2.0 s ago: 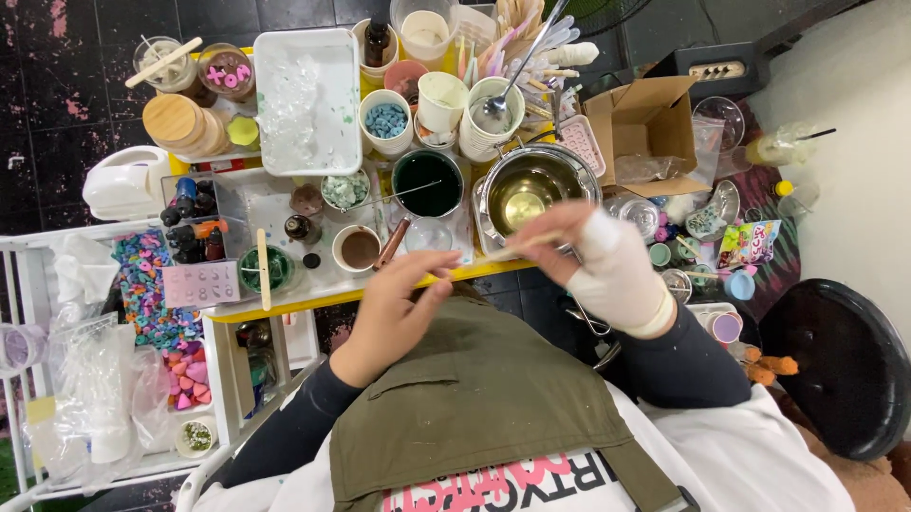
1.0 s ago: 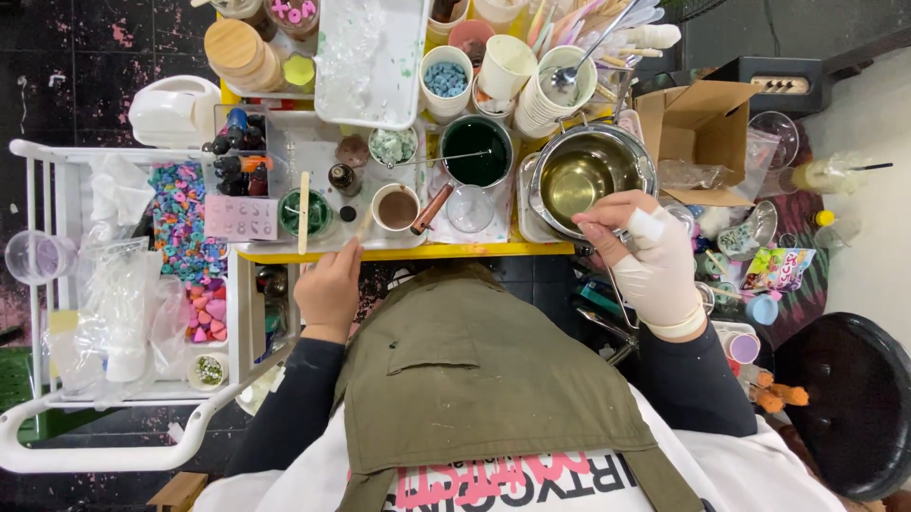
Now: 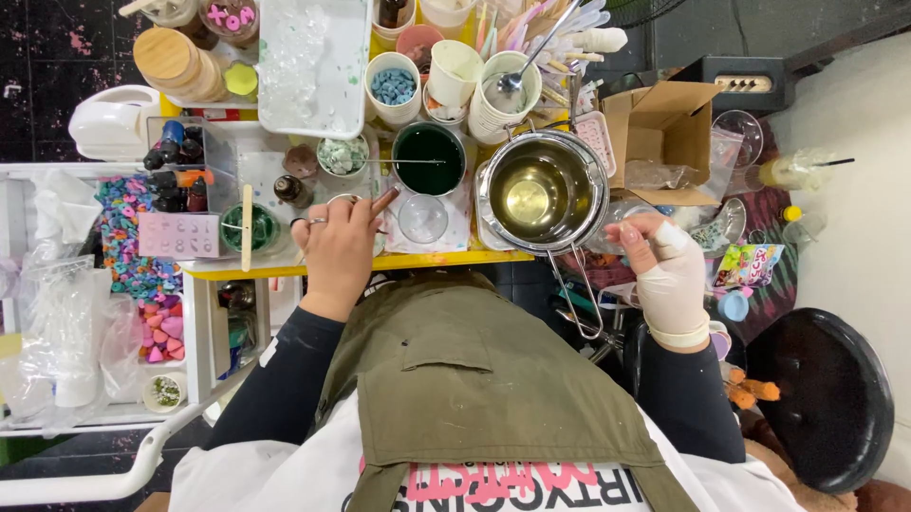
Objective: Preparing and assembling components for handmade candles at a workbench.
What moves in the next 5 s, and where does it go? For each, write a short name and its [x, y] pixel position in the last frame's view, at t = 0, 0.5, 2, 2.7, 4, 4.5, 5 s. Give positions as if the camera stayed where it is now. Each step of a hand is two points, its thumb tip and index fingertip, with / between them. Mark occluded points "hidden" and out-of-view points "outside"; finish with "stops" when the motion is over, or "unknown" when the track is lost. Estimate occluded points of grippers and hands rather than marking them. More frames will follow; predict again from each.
long metal stirring rod: [404, 161] [404, 161] hidden [411, 166] [450, 162] [455, 163] [490, 150]
left hand: [379, 223]/[368, 210] [364, 208]/[346, 184] [383, 165]/[390, 159] [375, 175]/[379, 166] [428, 167]/[424, 169] [430, 173]/[426, 175] [420, 176]/[416, 175]
right hand: [626, 231]/[617, 231] [592, 220]/[584, 220] [398, 185]/[414, 135] [431, 173]/[428, 168] [466, 144]/[460, 151] [476, 138]/[468, 143] [529, 135]/[523, 141]

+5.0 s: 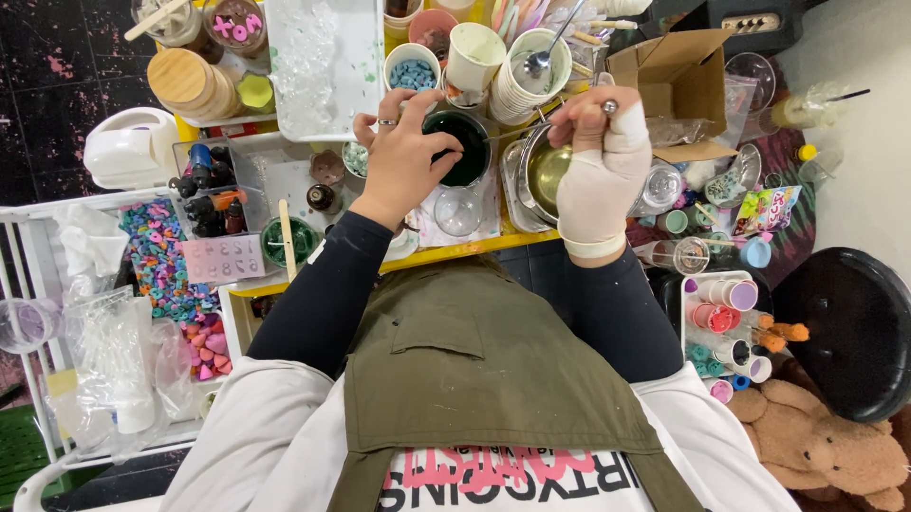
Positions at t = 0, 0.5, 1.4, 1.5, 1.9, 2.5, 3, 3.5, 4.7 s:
long metal stirring rod: [538, 125] [485, 148] [508, 139] [510, 140] [509, 143] [493, 186] [492, 206] [507, 212] [509, 211]
left hand: [455, 160]/[452, 160] [427, 166]/[459, 148] [459, 166]/[457, 111] [461, 169]/[467, 101] [456, 150]/[459, 89] [418, 159]/[416, 124] [417, 196]/[402, 182] [437, 150]/[405, 147] [422, 166]/[405, 151]
right hand: [590, 103]/[579, 111] [517, 156]/[518, 155] [568, 112]/[553, 120] [573, 114]/[558, 120] [570, 130]/[556, 134] [507, 217]/[507, 215] [501, 257]/[489, 248] [511, 263]/[506, 249] [513, 266]/[507, 252]

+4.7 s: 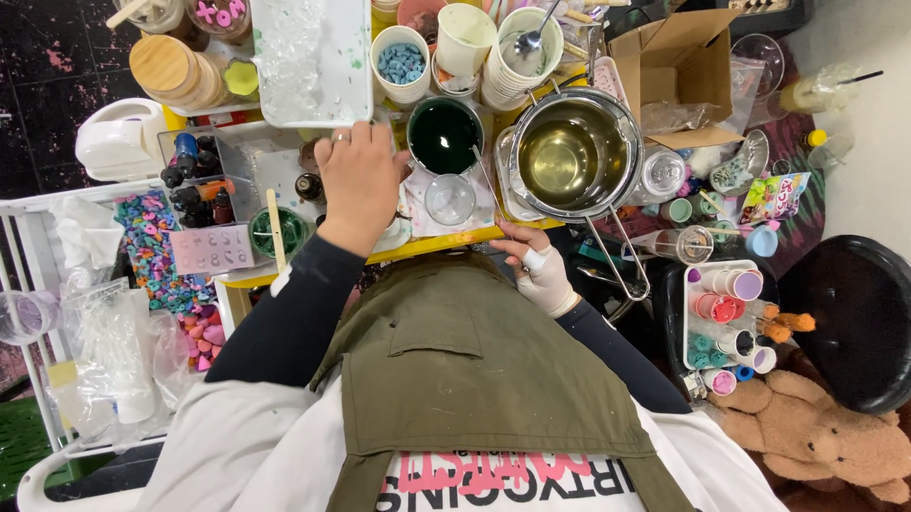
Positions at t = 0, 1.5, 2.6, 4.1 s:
long metal stirring rod: [497, 201] [512, 220] [507, 216] [523, 200]
left hand: [406, 155]/[387, 138] [402, 193]/[383, 175] [417, 216]/[391, 154] [465, 240]/[445, 166]
right hand: [502, 257]/[495, 243] [513, 274]/[513, 261] [528, 291]/[527, 272] [571, 274]/[544, 264]

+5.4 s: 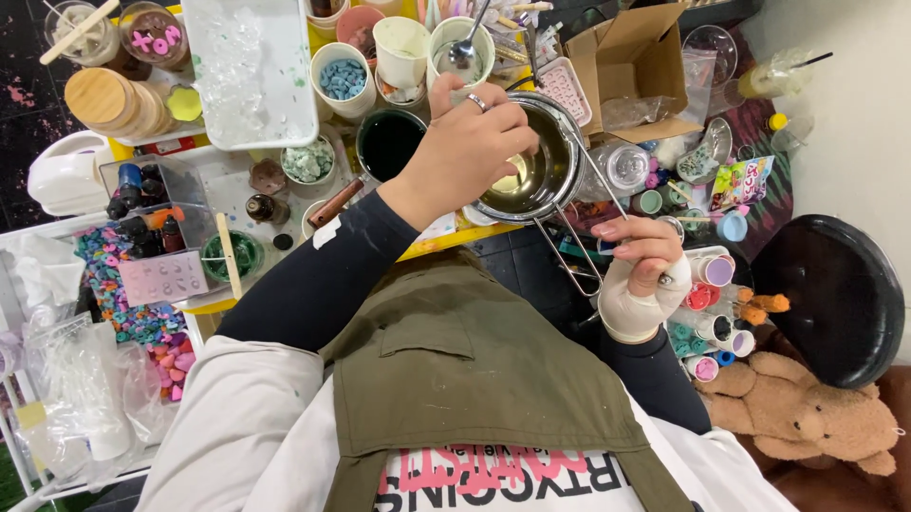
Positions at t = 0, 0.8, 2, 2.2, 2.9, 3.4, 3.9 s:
long metal stirring rod: [609, 192] [618, 193] [587, 219] [586, 227] [525, 207] [534, 211] [566, 227]
left hand: [515, 167]/[520, 153] [515, 161]/[534, 141] [528, 154]/[559, 69] [524, 181]/[559, 83] [485, 154]/[542, 72] [486, 152]/[539, 64] [536, 141]/[547, 63]
right hand: [656, 269]/[623, 252] [668, 251]/[637, 238] [590, 296]/[581, 273] [566, 307]/[567, 280] [491, 297]/[501, 280] [502, 297]/[512, 278] [589, 303]/[588, 279]

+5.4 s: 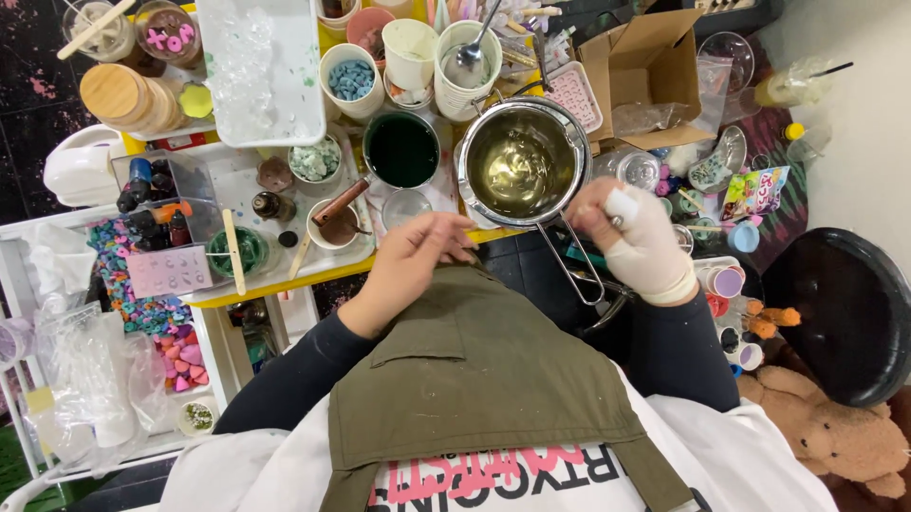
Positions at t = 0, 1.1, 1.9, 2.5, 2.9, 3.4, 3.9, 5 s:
long metal stirring rod: [558, 198] [571, 172] [569, 160] [569, 142] [552, 153] [545, 160] [547, 149] [549, 146]
left hand: [452, 229]/[467, 228] [388, 196]/[394, 240] [312, 204]/[326, 229] [340, 210]/[355, 220] [352, 216]/[365, 233] stops
right hand: [582, 210]/[581, 220] [611, 174]/[603, 174] [625, 144]/[609, 160] [637, 124]/[620, 144] [602, 136]/[597, 137] [592, 148]/[595, 130] [596, 142]/[588, 134] [604, 112]/[590, 111]

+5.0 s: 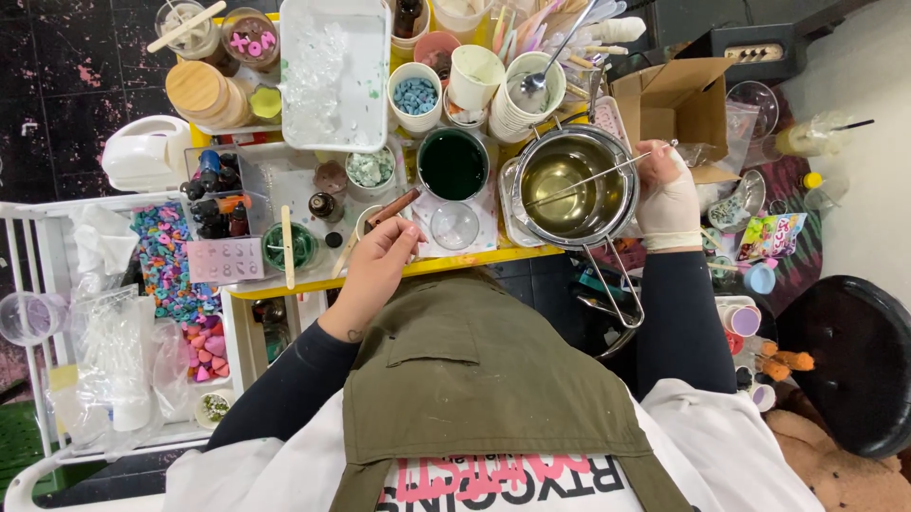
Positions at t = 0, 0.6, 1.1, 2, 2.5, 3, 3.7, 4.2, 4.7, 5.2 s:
yellow sheet of round white stickers: hidden hidden hidden hidden hidden hidden hidden [271, 122] [383, 129] [406, 179]
white rectangular tray: [335, 74] [335, 74] [335, 74] [312, 69] [308, 68] [310, 66] [302, 66] [310, 71] [315, 77] [315, 77]
left hand: [413, 232]/[422, 241] [356, 196]/[347, 185] [290, 139]/[285, 142] [274, 118]/[281, 120] [276, 115]/[281, 120] [278, 119]/[284, 122] [272, 117]/[279, 120] [299, 125]/[289, 117] [277, 128]/[277, 118] [298, 158]/[309, 143]
right hand: [660, 149]/[644, 147] [697, 183]/[692, 191] [528, 268]/[526, 260] [313, 216]/[311, 186] [295, 206]/[315, 154] [286, 188]/[332, 176] [292, 181]/[318, 175] [331, 158]/[319, 150] [461, 155]/[424, 145] [493, 191]/[452, 195]

